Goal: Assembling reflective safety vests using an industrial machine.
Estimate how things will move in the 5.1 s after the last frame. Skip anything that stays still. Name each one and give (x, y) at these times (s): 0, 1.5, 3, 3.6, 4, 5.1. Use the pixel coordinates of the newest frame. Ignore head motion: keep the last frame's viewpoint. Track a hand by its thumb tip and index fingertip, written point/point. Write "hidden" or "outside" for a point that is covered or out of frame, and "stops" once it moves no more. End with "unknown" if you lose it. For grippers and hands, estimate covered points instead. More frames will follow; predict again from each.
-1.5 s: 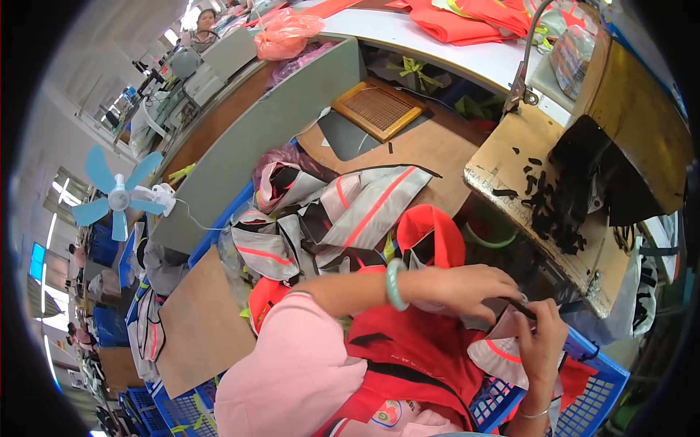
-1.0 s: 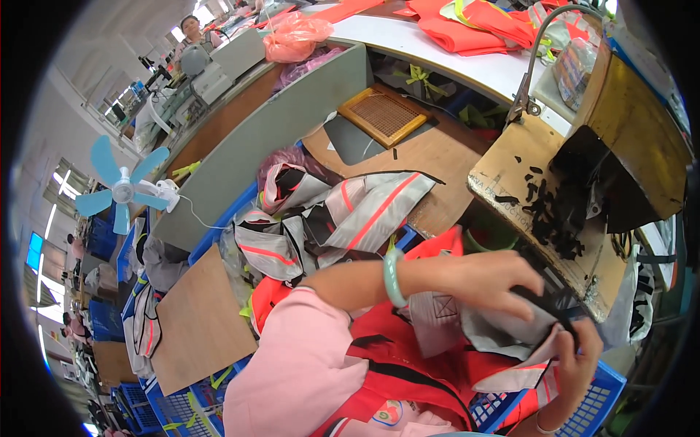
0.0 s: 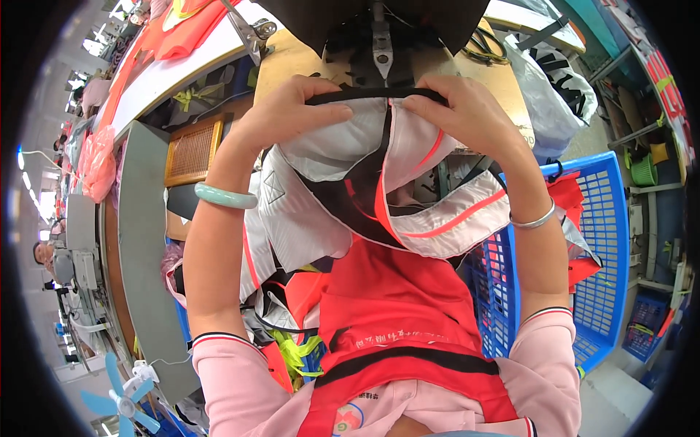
grey and neon-orange vest panel: (388, 180) (420, 279) (441, 192) (523, 268) (573, 254) (573, 254)
grey and neon-orange vest panel: (287, 224) (338, 257) (312, 181) (347, 233) (396, 275) (366, 209)
left hand: (348, 112)/(338, 101) (402, 206)/(402, 195) (350, 79)/(351, 86) (344, 202)/(347, 196) (420, 242)/(416, 229) (359, 142)/(356, 127)
right hand: (415, 102)/(428, 101) (400, 237)/(386, 168) (417, 75)/(427, 81) (660, 240)/(655, 229) (621, 263)/(625, 245) (420, 141)/(424, 127)

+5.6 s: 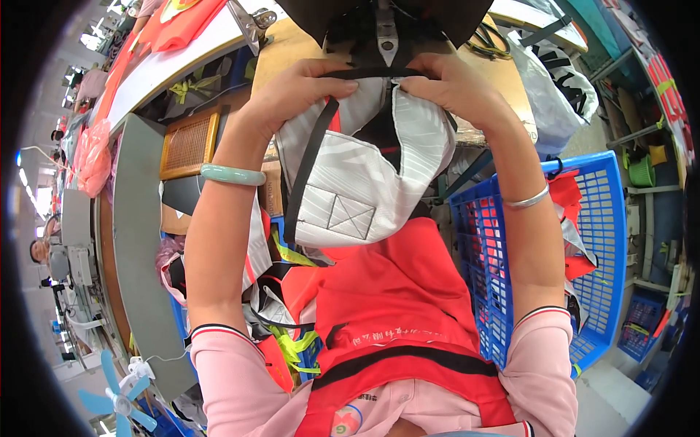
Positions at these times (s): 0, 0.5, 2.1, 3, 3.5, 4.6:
grey and neon-orange vest panel: (363, 164) (361, 162) (352, 192) (346, 174) (375, 263) (393, 174)
left hand: (355, 85)/(356, 76) (337, 83)/(343, 74) (366, 102)/(362, 107) (358, 65)/(353, 71) (438, 196)/(419, 203) (369, 90)/(364, 90)
right hand: (407, 88)/(408, 79) (429, 88)/(428, 81) (408, 129)/(420, 105) (407, 84)/(410, 74) (379, 239)/(369, 220) (420, 88)/(424, 88)

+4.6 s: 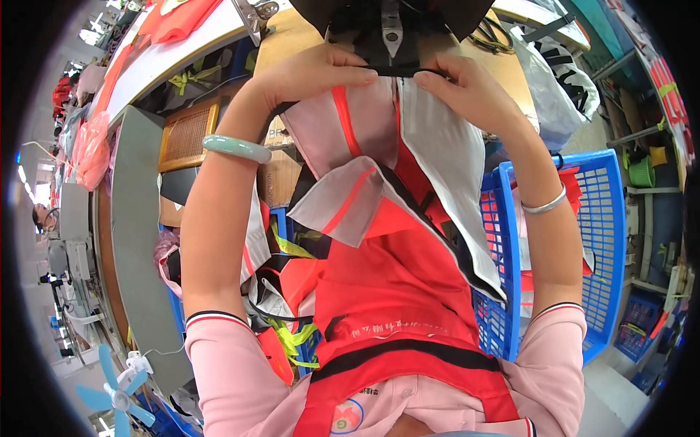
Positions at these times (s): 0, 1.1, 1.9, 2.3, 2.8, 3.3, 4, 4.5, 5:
grey and neon-orange vest panel: (394, 164) (379, 230) (442, 237) (430, 183) (425, 165) (430, 152) (555, 259) stops
left hand: (370, 79)/(365, 80) (397, 187)/(412, 172) (413, 174)/(417, 175) (383, 92)/(381, 89) (376, 65)/(371, 69) (370, 50)/(368, 54) (287, 262)/(270, 252) (288, 268)/(269, 265) (270, 292)/(266, 290)
right hand: (421, 78)/(425, 79) (371, 226)/(350, 183) (433, 179)/(435, 172) (423, 101)/(425, 102) (416, 69)/(419, 73) (418, 61)/(421, 68) (588, 198)/(574, 186) (349, 284)/(333, 281) (218, 425)/(232, 427)

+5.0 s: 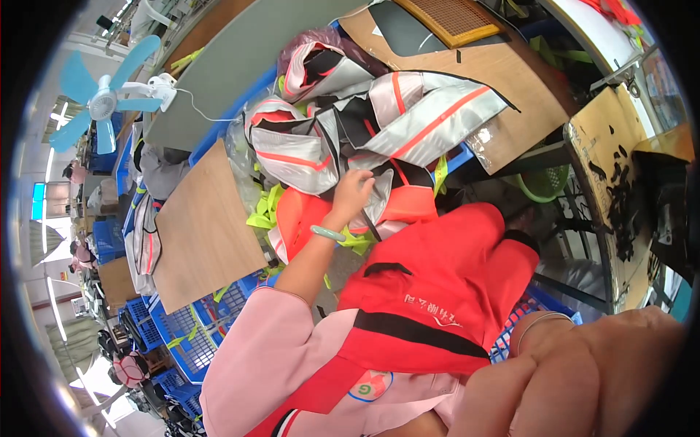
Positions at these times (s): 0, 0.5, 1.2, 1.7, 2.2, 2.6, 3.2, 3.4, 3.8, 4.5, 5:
grey and neon-orange vest panel: (427, 118) (427, 118) (427, 118) (427, 118) (427, 118) (427, 118) (433, 126) (435, 121) (415, 132) (564, 264) (567, 263)
grey and orange vest panel with black strap: (394, 202) (392, 198) (395, 197) (394, 201) (416, 204) (413, 206) (413, 206) (413, 206) (413, 206) hidden hidden
left hand: (372, 182)/(369, 176) (352, 193)/(350, 180) (364, 210)/(380, 197) (359, 205)/(363, 200) (387, 225)/(390, 218) (412, 103)/(410, 86) (490, 115)/(485, 86) (487, 116)/(490, 87) (485, 109)/(480, 92) (641, 250)/(645, 237) (645, 250)/(641, 241)
right hand: (587, 399)/(575, 403) outside outside (571, 426)/(563, 425) (552, 427)/(543, 427) (558, 417)/(548, 414) (598, 381)/(593, 373) (572, 429)/(570, 421) outside outside (644, 289)/(650, 279)

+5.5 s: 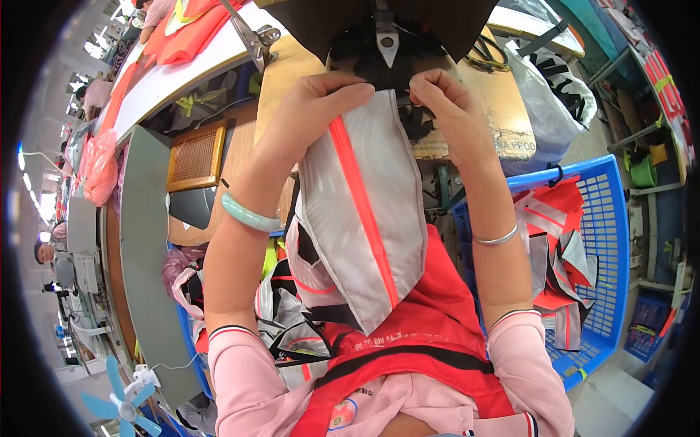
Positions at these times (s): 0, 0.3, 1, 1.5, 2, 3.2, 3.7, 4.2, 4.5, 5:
grey and neon-orange vest panel: (363, 208) (365, 200) (353, 194) (365, 255) (378, 244) (363, 178) (366, 239) (375, 244) (372, 203) (374, 181)
left hand: (367, 90)/(369, 90) (363, 79)/(367, 80) (345, 94)/(347, 89) (372, 218)/(374, 191) (363, 204)/(365, 182) (338, 73)/(341, 75) (398, 190)/(402, 172) (352, 200)/(343, 191) (353, 118)/(342, 114) (359, 81)/(348, 81)
right hand: (417, 81)/(409, 86) (414, 70)/(406, 73) (449, 82)/(450, 72) (393, 227)/(390, 198) (443, 193)/(453, 174) (419, 70)/(414, 73) (404, 212)/(401, 139) (440, 181)/(448, 175) (441, 117)/(452, 117) (436, 78)/(444, 80)

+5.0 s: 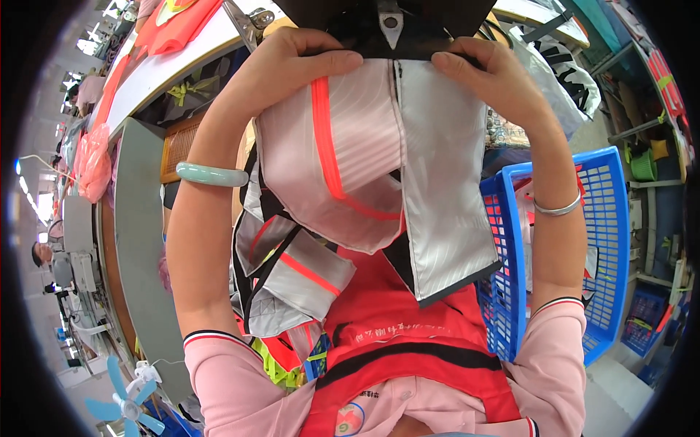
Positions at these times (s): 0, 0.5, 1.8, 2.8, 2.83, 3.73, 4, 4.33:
grey and neon-orange vest panel: (372, 169) (373, 163) (398, 209) (384, 137) (382, 147) (398, 191) (404, 184) (396, 218)
left hand: (355, 63)/(344, 64) (344, 55)/(337, 59) (349, 169)/(357, 149) (317, 62)/(325, 68) (310, 64)/(320, 72) (375, 66)/(370, 71) (371, 56)/(367, 59) (389, 112)/(383, 112)
right hand: (439, 61)/(447, 63) (435, 52)/(445, 57) (448, 153)/(447, 146) (439, 48)/(430, 57) (450, 50)/(441, 60) (416, 49)/(407, 54) (428, 35)/(414, 39) (464, 130)/(458, 114)

